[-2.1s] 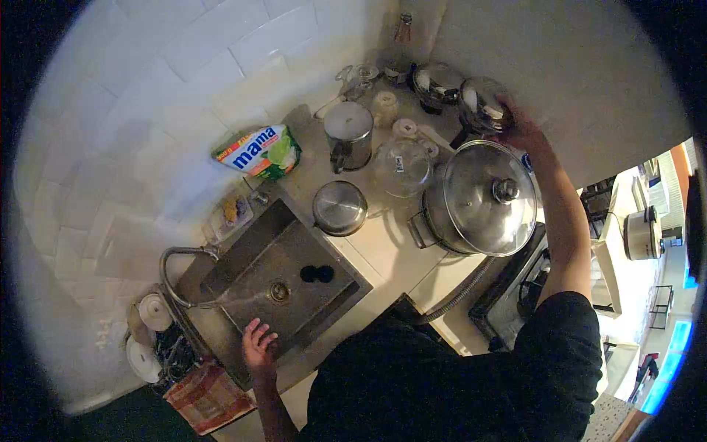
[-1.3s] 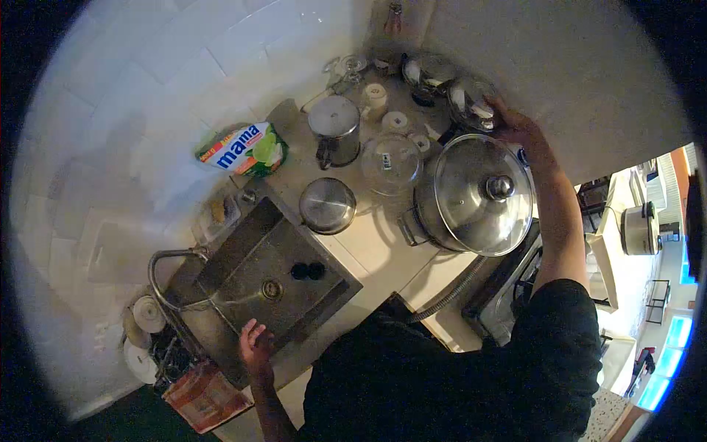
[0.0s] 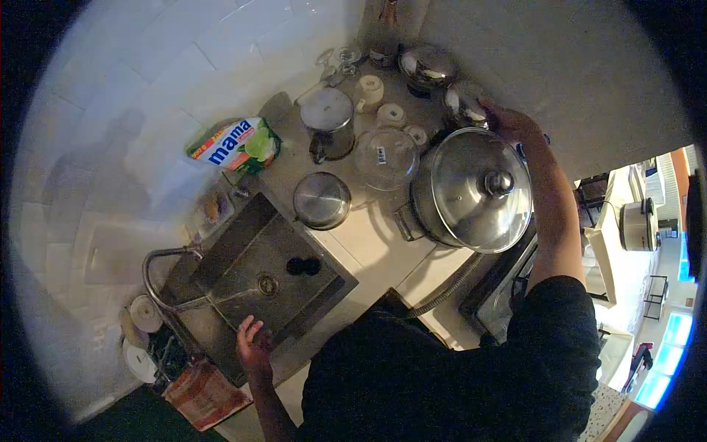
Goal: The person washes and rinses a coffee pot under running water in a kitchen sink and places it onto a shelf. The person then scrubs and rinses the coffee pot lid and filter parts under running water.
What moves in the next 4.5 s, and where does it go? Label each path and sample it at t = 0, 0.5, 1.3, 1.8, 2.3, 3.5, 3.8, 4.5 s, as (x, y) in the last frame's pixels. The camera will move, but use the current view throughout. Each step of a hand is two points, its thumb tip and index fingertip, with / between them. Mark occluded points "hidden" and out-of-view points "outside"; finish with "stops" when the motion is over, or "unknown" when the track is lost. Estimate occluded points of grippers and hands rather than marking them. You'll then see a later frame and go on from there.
small shiny steel coffee pot: (466, 106) (469, 106) (431, 125) stops
small round black coffee pot part: (295, 266) (295, 266) (295, 266) (289, 268) hidden (217, 321) (213, 331) (216, 335)
yellow sponge: (210, 207) (210, 207) (210, 207) (210, 207) (210, 207) (204, 195) (218, 296) (229, 319)
left hand: (250, 330)/(249, 318) (256, 332)/(250, 316) (224, 290)/(238, 294) (242, 296)/(241, 296) (222, 291)/(232, 283) (215, 319)/(218, 311) (200, 332)/(209, 319) (217, 336)/(210, 325)
right hand: (482, 98)/(472, 116) (487, 112)/(484, 114) (281, 287)/(274, 275) (295, 273)/(285, 260) (227, 290)/(228, 281) (199, 206)/(198, 194) (214, 303)/(211, 296) (225, 330)/(231, 325)

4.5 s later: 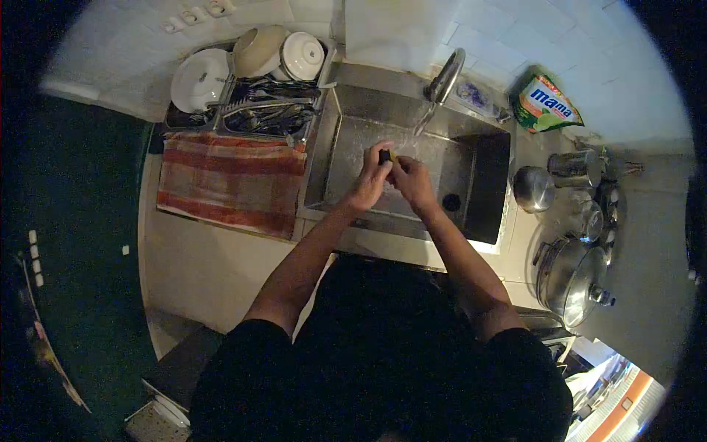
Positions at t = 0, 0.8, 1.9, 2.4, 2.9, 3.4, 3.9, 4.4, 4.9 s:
small round black coffee pot part: (384, 158) (374, 168) (369, 152) (400, 131) (416, 134) (416, 132) (404, 135) (395, 146) (396, 151)
yellow sponge: (393, 160) (387, 159) (458, 120) (470, 90) stops
left hand: (389, 161)/(388, 145) (384, 179)/(375, 148) (381, 153)/(377, 141) (397, 124)/(412, 132) (415, 131)/(418, 130) (402, 137)/(403, 133) (394, 128)/(406, 136) (387, 132)/(398, 134) (392, 138)/(400, 142)
right hand: (389, 164)/(391, 166) (385, 179)/(377, 163) (459, 121)/(453, 120) (401, 141)/(409, 130) (422, 126)/(427, 129) (408, 138)/(414, 128) (396, 142)/(403, 132) (397, 150)/(405, 133) (397, 154)/(399, 150)

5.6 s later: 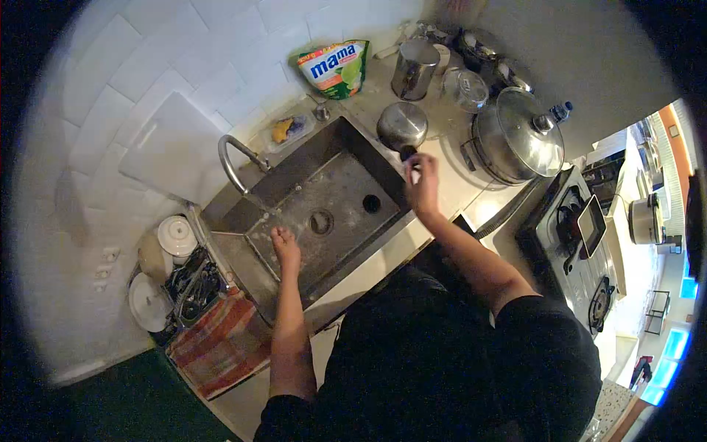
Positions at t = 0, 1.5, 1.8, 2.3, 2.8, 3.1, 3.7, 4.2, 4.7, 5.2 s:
small round black coffee pot part: (409, 155) (355, 159) (426, 152) (445, 145) (473, 49) (458, 64) (462, 54) hidden hidden hidden
small round black coffee pot part: (371, 203) (371, 203) (369, 204) (354, 195) (337, 218) (328, 228) (315, 226) (284, 212) (272, 225) (280, 220)
left hand: (280, 229)/(282, 226) (371, 209)/(365, 187) (371, 214)/(362, 197) (363, 203)/(349, 187) (347, 222)/(330, 208) (341, 230)/(320, 221) (318, 226)/(317, 222) (276, 218)/(289, 210) (279, 213)/(269, 212) (272, 215)/(281, 216)
right hand: (406, 165)/(412, 160) (365, 172)/(347, 154) (420, 159)/(431, 136) (438, 149)/(453, 134) (471, 54)/(474, 42) (457, 71)/(448, 52) (459, 20)/(458, 15) (284, 220)/(281, 200) (288, 207)/(283, 215) (285, 189)/(287, 181)

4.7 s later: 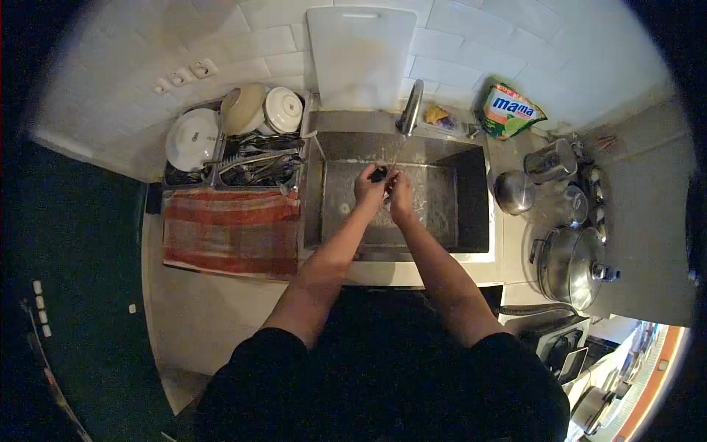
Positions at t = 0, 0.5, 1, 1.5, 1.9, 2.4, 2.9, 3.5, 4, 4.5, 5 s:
small round black coffee pot part: (378, 175) (382, 177) (370, 184) (365, 184) (375, 177) (382, 174) (367, 178) (362, 172) (370, 161) (367, 166) (387, 171)
yellow sponge: (435, 114) (435, 114) (435, 114) (415, 135) (391, 161) (398, 184) (375, 178) (381, 164) (404, 155) (424, 148) (431, 109)
left hand: (392, 172)/(382, 163) (381, 167)/(382, 173) (365, 172)/(375, 184) (353, 171)/(368, 178) (361, 166)/(378, 167) (394, 180)/(384, 154) (371, 189)/(367, 168) (366, 161)/(370, 166) (355, 154)/(374, 158) (350, 153)/(368, 158) (374, 154)/(388, 163)
right hand: (399, 172)/(386, 174) (409, 158)/(413, 154) (426, 128)/(430, 130) (428, 111)/(432, 107) (396, 165)/(400, 159) (395, 179)/(390, 179) (370, 188)/(368, 180) (377, 167)/(384, 161) (369, 172)/(368, 162) (423, 142)/(417, 146) (423, 133)/(417, 131)

